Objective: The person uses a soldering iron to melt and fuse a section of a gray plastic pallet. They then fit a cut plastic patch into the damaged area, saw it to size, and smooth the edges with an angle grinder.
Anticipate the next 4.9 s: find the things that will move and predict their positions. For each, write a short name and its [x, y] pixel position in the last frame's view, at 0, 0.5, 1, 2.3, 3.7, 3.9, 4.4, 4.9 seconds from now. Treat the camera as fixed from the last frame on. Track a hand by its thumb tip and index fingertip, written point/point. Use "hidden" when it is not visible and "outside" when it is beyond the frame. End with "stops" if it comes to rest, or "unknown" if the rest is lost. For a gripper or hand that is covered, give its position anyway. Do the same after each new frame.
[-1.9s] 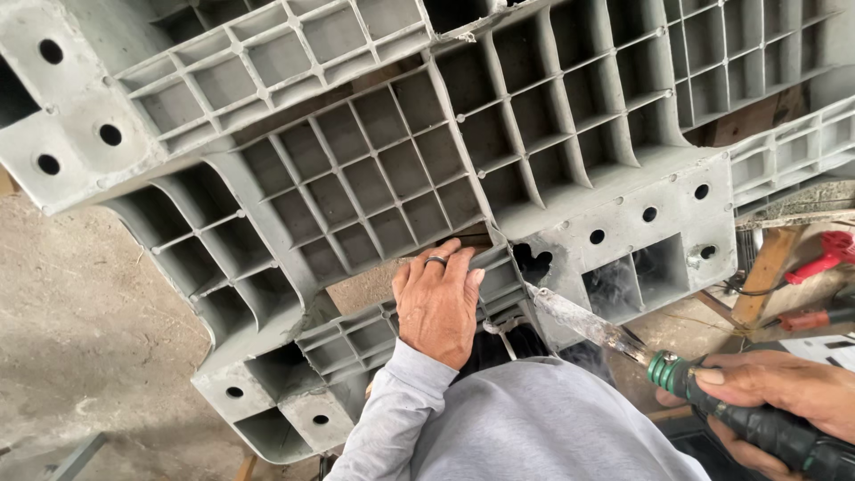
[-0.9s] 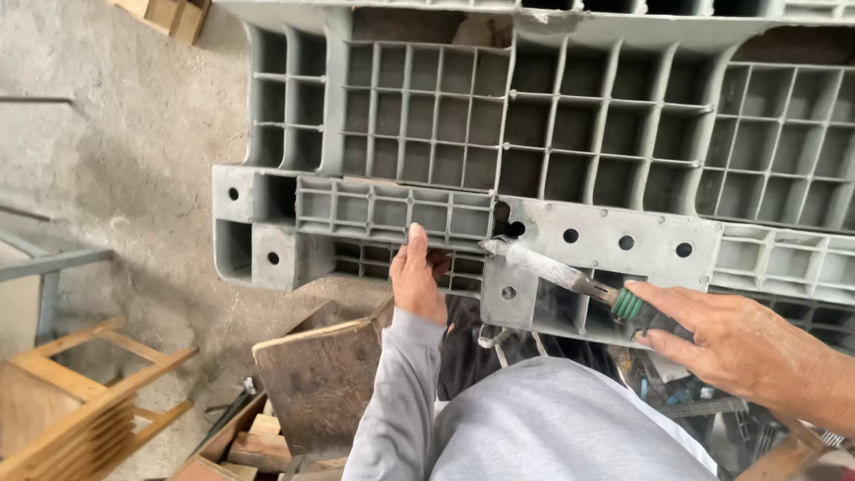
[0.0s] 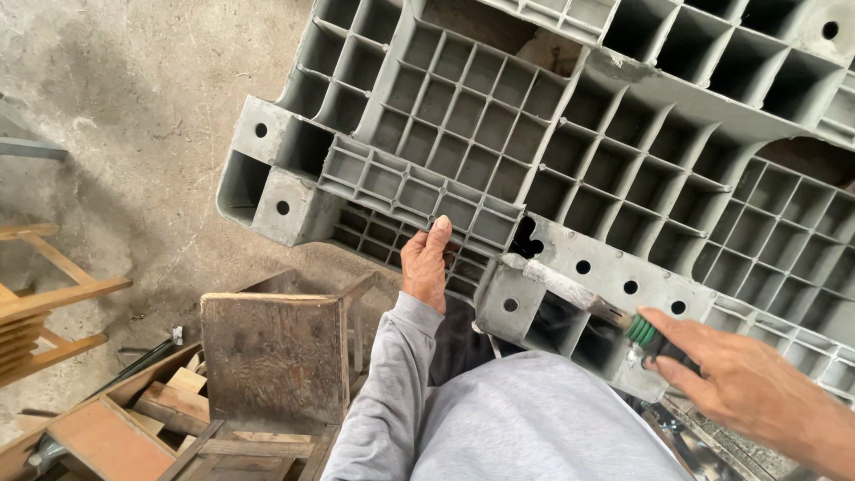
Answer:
soldering iron with green and black handle: [639, 330] [592, 367] [545, 360] [555, 348] [558, 352] [561, 352] [591, 345] [583, 328]
left hand: [442, 222]/[449, 237] [465, 223]/[465, 250] [539, 170]/[516, 171] [535, 172]/[509, 177] [533, 169]/[505, 171] [535, 168]/[509, 171] stops
right hand: [645, 365]/[628, 309] [629, 414]/[614, 391] [577, 403]/[562, 407] [581, 392]/[581, 393] [582, 386]/[575, 390] [586, 390]/[576, 390] [617, 377]/[608, 402] [619, 370]/[572, 351]

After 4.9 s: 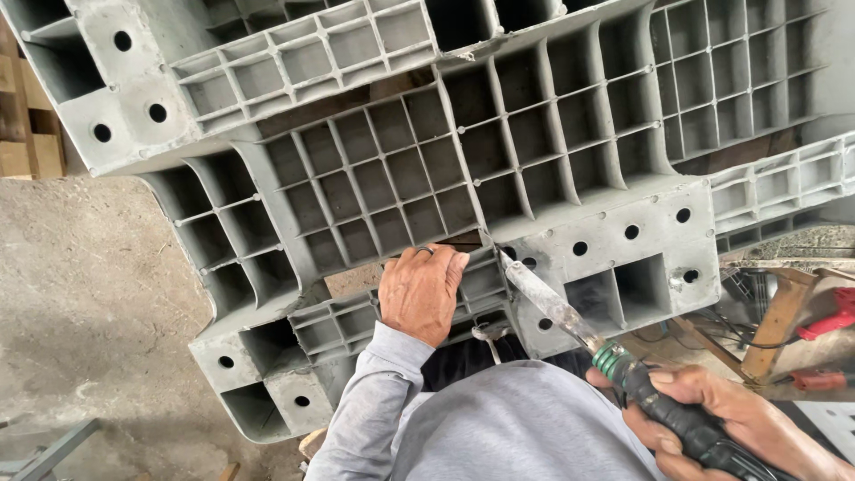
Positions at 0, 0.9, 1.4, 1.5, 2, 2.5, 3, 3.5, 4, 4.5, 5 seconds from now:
soldering iron with green and black handle: [609, 359] [632, 374] [636, 375] [638, 376] [594, 420] [578, 401] [565, 407] [558, 389] [565, 404] [627, 348] [608, 360]
left hand: [465, 256]/[451, 262] [467, 260]/[457, 262] [470, 245]/[443, 241] [475, 244]/[450, 245] [517, 292]/[491, 218] [499, 295]/[483, 200] [501, 293]/[484, 200] [506, 287]/[491, 197] [508, 285]/[495, 196] [511, 276]/[493, 194] [518, 273]/[494, 192]
right hand: [667, 393]/[614, 387] [656, 404]/[650, 372] [705, 392]/[642, 391] [687, 397]/[640, 394] [582, 454]/[598, 412] [567, 437]/[589, 388] [554, 443]/[577, 393] [546, 421]/[567, 382] [556, 454]/[585, 395] [658, 419]/[633, 345] [603, 398]/[623, 344]

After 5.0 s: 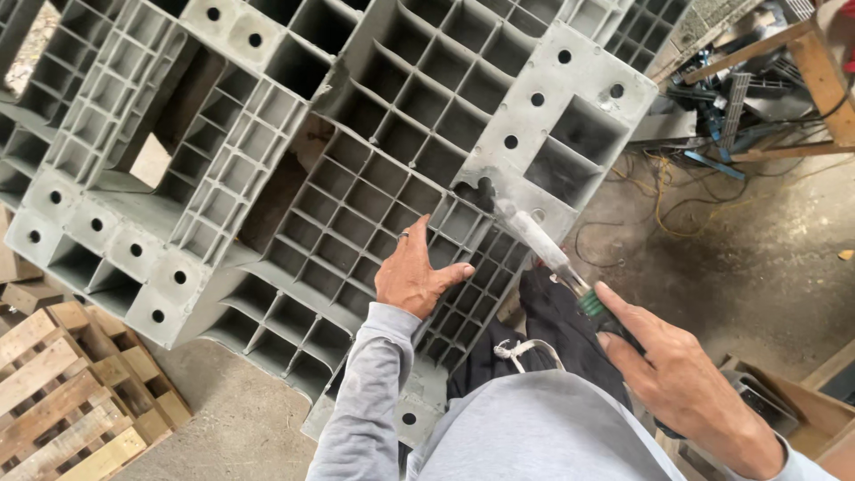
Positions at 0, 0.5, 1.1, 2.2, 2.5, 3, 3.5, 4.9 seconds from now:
soldering iron with green and black handle: [590, 303] [587, 300] [607, 242] [583, 228] [614, 285] [592, 327] [578, 360] [616, 265]
left hand: [474, 270]/[423, 216] [475, 268]/[421, 216] [465, 275]/[408, 224] [485, 319]/[466, 306] [408, 308]/[428, 301] [407, 307]/[427, 302] [412, 307]/[437, 306] [391, 275]/[390, 272]
right hand: [601, 341]/[600, 280] [599, 340]/[595, 274] [670, 295]/[613, 228] [666, 249]/[583, 211] [652, 315]/[615, 262] [622, 364]/[611, 309] [593, 401]/[593, 345] [659, 292]/[630, 247]

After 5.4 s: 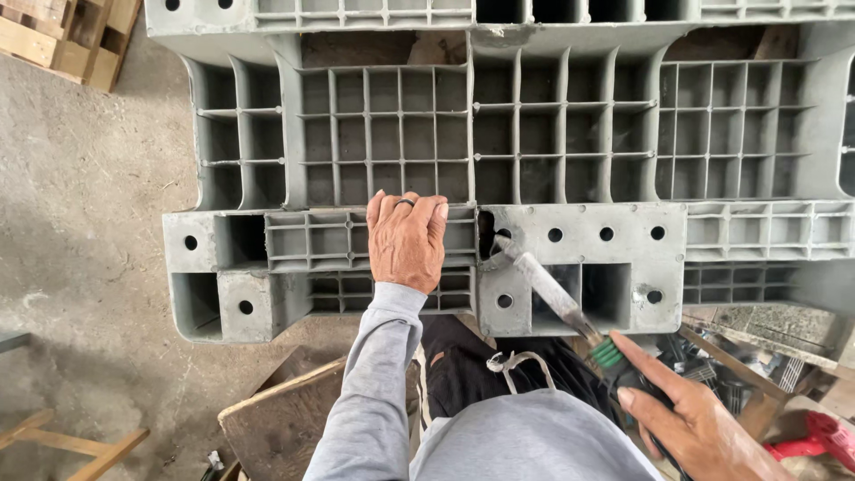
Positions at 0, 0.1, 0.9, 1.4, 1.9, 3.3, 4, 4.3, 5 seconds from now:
soldering iron with green and black handle: [604, 353] [606, 344] [554, 342] [541, 347] [535, 344] [529, 329] [528, 324] [527, 329] [544, 338]
right hand: [629, 398]/[626, 350] [624, 383]/[622, 332] [555, 376]/[567, 328] [537, 378]/[554, 331] [535, 382]/[551, 333] [523, 371]/[547, 320] [519, 369]/[545, 319] [521, 370]/[547, 321] [536, 368]/[557, 328]

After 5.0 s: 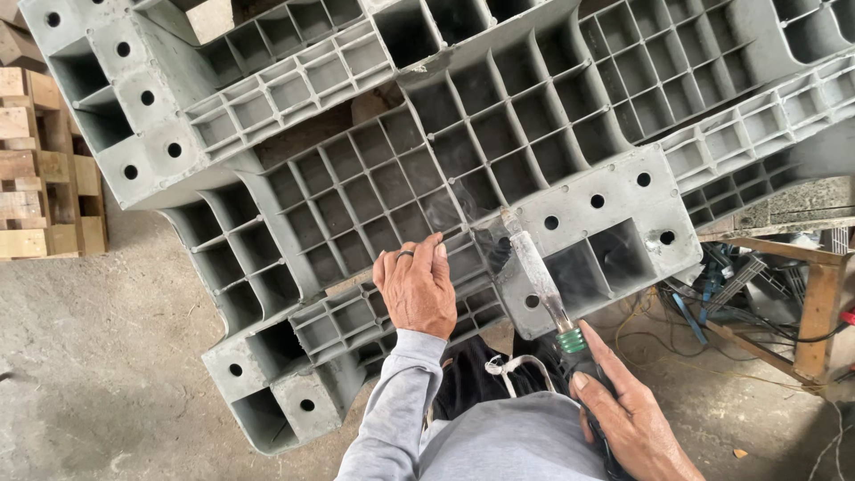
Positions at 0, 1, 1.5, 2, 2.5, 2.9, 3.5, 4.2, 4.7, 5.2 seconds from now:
soldering iron with green and black handle: [570, 341] [566, 347] [569, 341] [576, 336] [586, 335] [573, 336] [564, 340] [564, 394] [547, 402] [572, 382]
left hand: [442, 247]/[438, 237] [442, 245]/[438, 233] [442, 248]/[437, 237] [440, 248]/[436, 239] [437, 247]/[433, 238] [437, 245]/[435, 238] [439, 246]/[436, 235] [432, 322]/[431, 304] [464, 299]/[419, 240] [458, 293]/[428, 232]
right hand: [572, 374]/[580, 325] [576, 390]/[579, 325] [581, 380]/[578, 318] [583, 373]/[581, 317] [593, 369]/[593, 318] [581, 371]/[583, 318] [571, 376]/[574, 308] [570, 434]/[580, 371] [551, 442]/[566, 382] [578, 423]/[588, 365]

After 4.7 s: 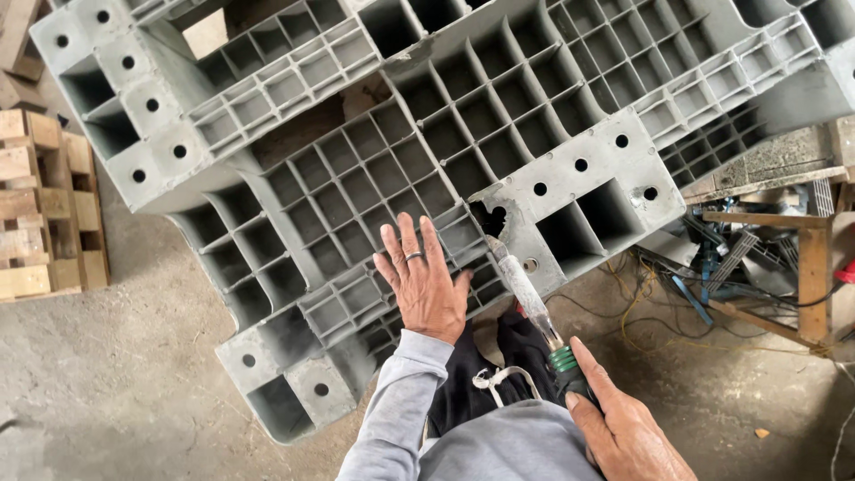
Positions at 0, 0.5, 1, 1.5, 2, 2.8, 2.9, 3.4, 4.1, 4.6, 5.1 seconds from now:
soldering iron with green and black handle: [562, 359] [584, 337] [601, 321] [719, 297] outside outside outside outside hidden hidden hidden
flat gray plastic patch: hidden hidden hidden outside outside outside outside outside [821, 71] [519, 278] [466, 370]
left hand: [468, 275]/[418, 221] [462, 271]/[426, 213] [479, 323]/[463, 296] [637, 365]/[637, 352] outside outside [850, 118]/outside outside/[853, 99] [742, 63]/[750, 87] [479, 308]/[481, 293] [473, 374]/[478, 371]
right hand: [572, 399]/[579, 342] [596, 376]/[597, 323] [612, 359]/[605, 302] [702, 340]/[726, 287] unknown

